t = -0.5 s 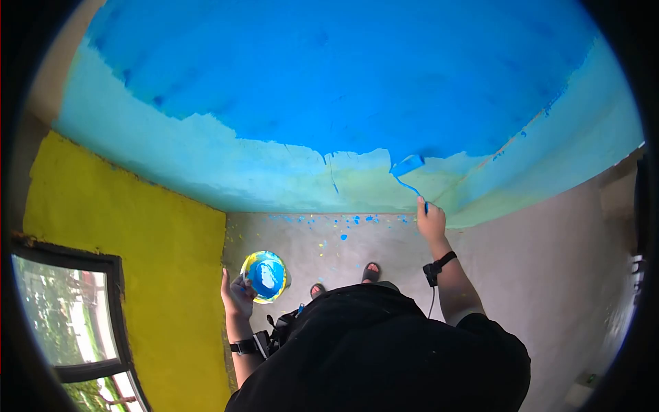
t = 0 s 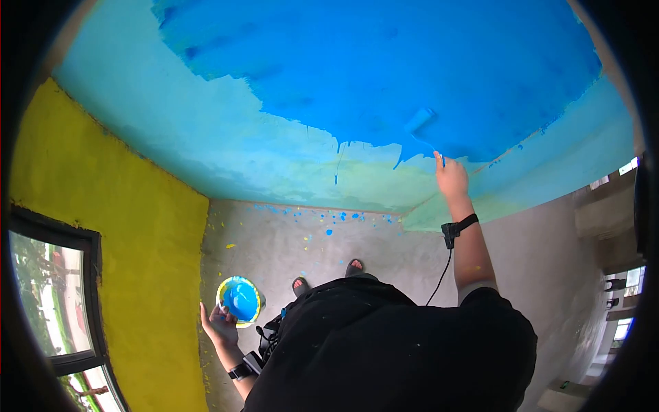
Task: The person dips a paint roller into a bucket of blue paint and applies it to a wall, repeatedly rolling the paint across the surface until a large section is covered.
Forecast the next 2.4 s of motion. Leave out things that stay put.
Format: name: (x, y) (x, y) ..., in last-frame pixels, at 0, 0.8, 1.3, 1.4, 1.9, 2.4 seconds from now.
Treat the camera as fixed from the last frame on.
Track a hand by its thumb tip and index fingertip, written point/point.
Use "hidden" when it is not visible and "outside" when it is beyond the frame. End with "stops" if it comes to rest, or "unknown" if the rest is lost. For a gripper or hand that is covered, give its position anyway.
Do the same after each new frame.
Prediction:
small blue paint roller: (417, 128) (315, 122) (454, 163) (465, 169) (489, 181) (507, 146)
small yellow-rimmed paint bucket: (240, 301) (204, 328) (226, 301) (240, 294) (297, 267) (284, 286)
left hand: (199, 303)/(222, 301) (163, 328)/(184, 330) (174, 292)/(200, 299) (184, 280)/(210, 289) (238, 244)/(265, 256) (234, 260)/(258, 274)
right hand: (435, 153)/(441, 164) (342, 141)/(355, 148) (462, 186)/(464, 199) (471, 191)/(471, 204) (485, 199)/(480, 211) (502, 174)/(492, 193)

